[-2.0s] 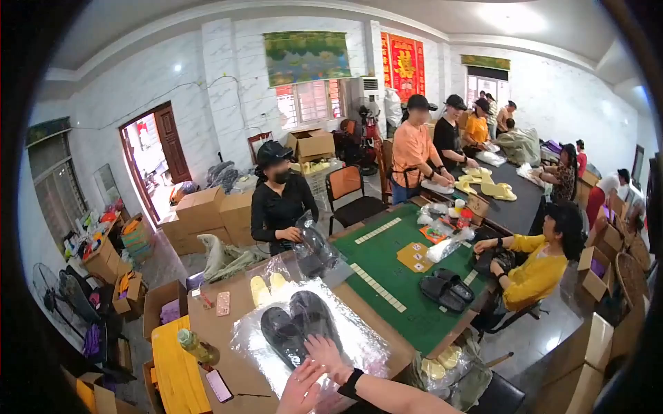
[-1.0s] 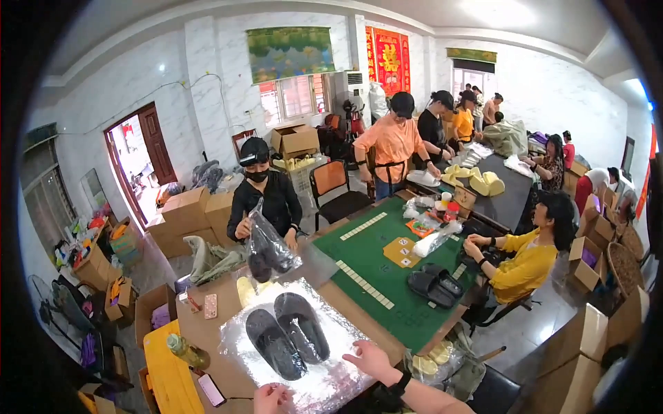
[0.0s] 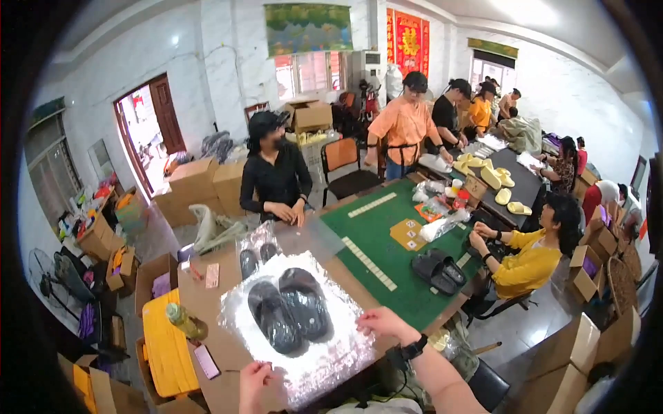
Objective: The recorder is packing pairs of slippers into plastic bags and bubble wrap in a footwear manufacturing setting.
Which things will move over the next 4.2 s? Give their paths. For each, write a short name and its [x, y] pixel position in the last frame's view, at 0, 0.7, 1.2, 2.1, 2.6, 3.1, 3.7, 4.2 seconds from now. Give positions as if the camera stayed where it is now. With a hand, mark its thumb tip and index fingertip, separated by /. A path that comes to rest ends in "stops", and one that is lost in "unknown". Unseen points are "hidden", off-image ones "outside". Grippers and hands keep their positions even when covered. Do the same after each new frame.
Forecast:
left hand: [267, 367]/[271, 367] [279, 368]/[275, 367] [308, 383]/[298, 361] [316, 381]/[307, 359] stops
right hand: [359, 321]/[357, 324] [353, 329]/[359, 325] [345, 348]/[339, 340] [334, 363]/[328, 343] [358, 341]/[356, 326] [342, 358]/[342, 341] [346, 351]/[343, 347] [329, 362]/[325, 356]

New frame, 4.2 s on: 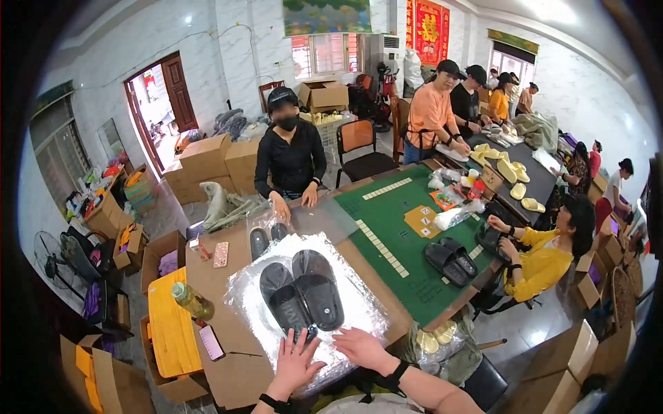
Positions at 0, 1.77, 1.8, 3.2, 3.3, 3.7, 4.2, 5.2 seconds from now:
black slippers in a clear bag: [301, 294] [287, 296] [290, 296] [307, 289] [304, 290] [331, 284] [478, 336] [449, 326]
left hand: [326, 364]/[318, 342] [329, 365]/[322, 344] [330, 364]/[322, 343] [325, 364]/[313, 339] [322, 365]/[311, 341] [323, 365]/[313, 340] [316, 368]/[306, 342] [310, 373]/[301, 347]
right hand: [338, 350]/[334, 343] [314, 303]/[322, 297] [307, 301]/[317, 295] [301, 288]/[306, 286] [299, 290]/[305, 287] [325, 275]/[330, 277] [481, 339]/[485, 343] [460, 316]/[461, 314]

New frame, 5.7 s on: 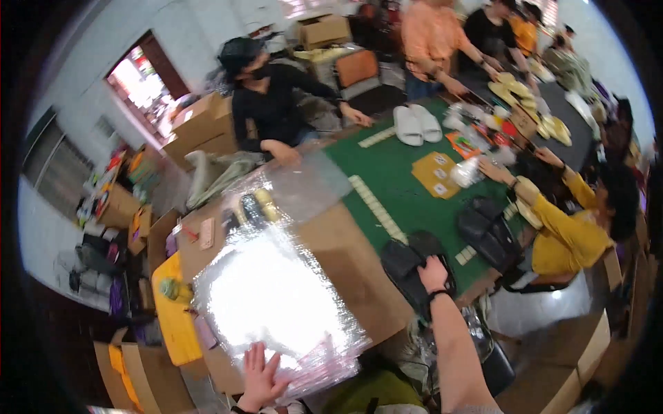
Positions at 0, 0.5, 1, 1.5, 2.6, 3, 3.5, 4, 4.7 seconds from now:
pair of black slippers: [417, 271] [297, 319] [341, 284] [408, 343] [343, 371] [378, 370] [356, 382] [356, 379] [300, 351]
clear plastic bag: [278, 308] [278, 308] [278, 308] [289, 305] [274, 304] [280, 301] [279, 299] [277, 301] [262, 299]
left hand: [291, 380]/[278, 353] [297, 377]/[292, 355] [299, 384]/[294, 351] [301, 363]/[298, 345] [262, 340]/[278, 332] [304, 357]/[297, 337] [296, 349]/[300, 339] [290, 348]/[295, 339] [281, 362]/[284, 353]
right hand: [419, 267]/[426, 262] [323, 323]/[326, 313] [345, 271]/[361, 268] [424, 345]/[429, 339] [354, 370]/[364, 365] [397, 375]/[404, 365] [368, 390]/[374, 382] [369, 383]/[378, 373] [306, 350]/[318, 344]

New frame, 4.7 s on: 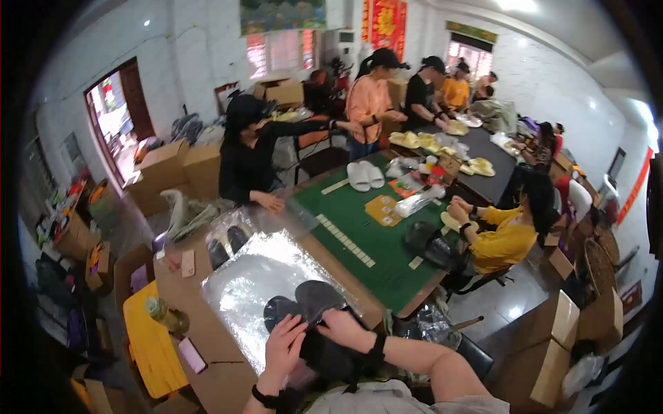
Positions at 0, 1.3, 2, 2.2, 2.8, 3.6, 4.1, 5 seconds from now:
pair of black slippers: [314, 329] [291, 314] [279, 319] [287, 311] [277, 312] [277, 299] [277, 301] [269, 299]
left hand: [304, 334]/[306, 324] [258, 329]/[257, 325] [277, 344]/[272, 331] [289, 346]/[286, 332] [288, 362]/[276, 338] [283, 360]/[264, 336] [265, 355]/[261, 341] [280, 346]/[258, 323]
right hand: [318, 330]/[326, 324] [296, 318]/[308, 314] [284, 317]/[295, 315] [291, 307]/[301, 305] [279, 308]/[287, 302] [330, 343]/[326, 325] [343, 315]/[337, 303] [291, 313]/[289, 285]

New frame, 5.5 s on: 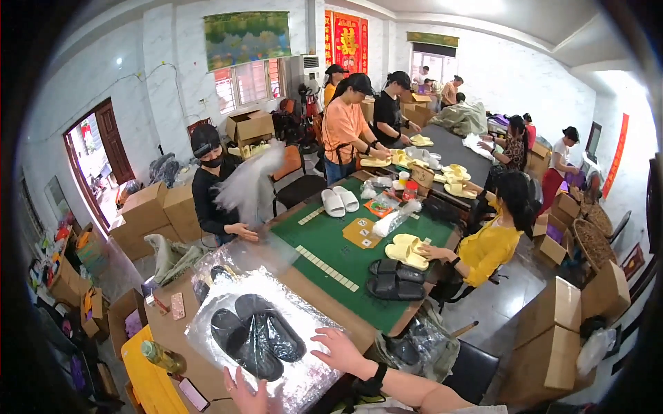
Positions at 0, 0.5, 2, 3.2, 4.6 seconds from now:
left hand: [267, 384]/[240, 368] [258, 387]/[233, 372] [251, 382]/[230, 373] [257, 389]/[260, 390] [287, 387]/[278, 377]
right hand: [313, 352]/[313, 339] [305, 342]/[314, 332] [316, 321]/[320, 322] [324, 336]/[332, 335] [272, 351]/[274, 344]

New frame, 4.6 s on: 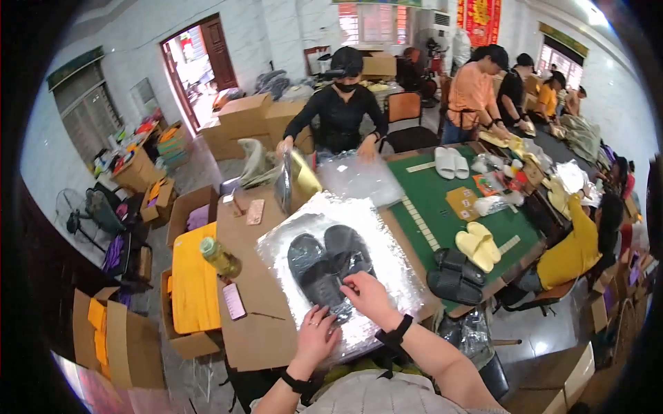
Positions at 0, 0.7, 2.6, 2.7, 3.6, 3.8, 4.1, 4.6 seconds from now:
pair of black slippers: [331, 270] [328, 271] [458, 341] stops
clear plastic bag: [331, 270] [328, 271] [458, 341] stops
bundle of clear plastic bags: hidden hidden [450, 256] [452, 258] [432, 256] [430, 256] [424, 256] [415, 246]
left hand: [338, 330]/[334, 317] [332, 331]/[330, 317] [315, 315]/[304, 293] [317, 314]/[306, 292] [313, 320]/[306, 294] [318, 319]/[307, 294] [318, 318]/[308, 294] [325, 316]/[310, 293]
right hand: [342, 290]/[347, 283] [325, 266]/[331, 267] [483, 250]/[489, 259] [480, 254]/[490, 263] [460, 253]/[461, 254] [454, 258]/[459, 250] [447, 258]/[449, 248] [421, 235]/[422, 218]

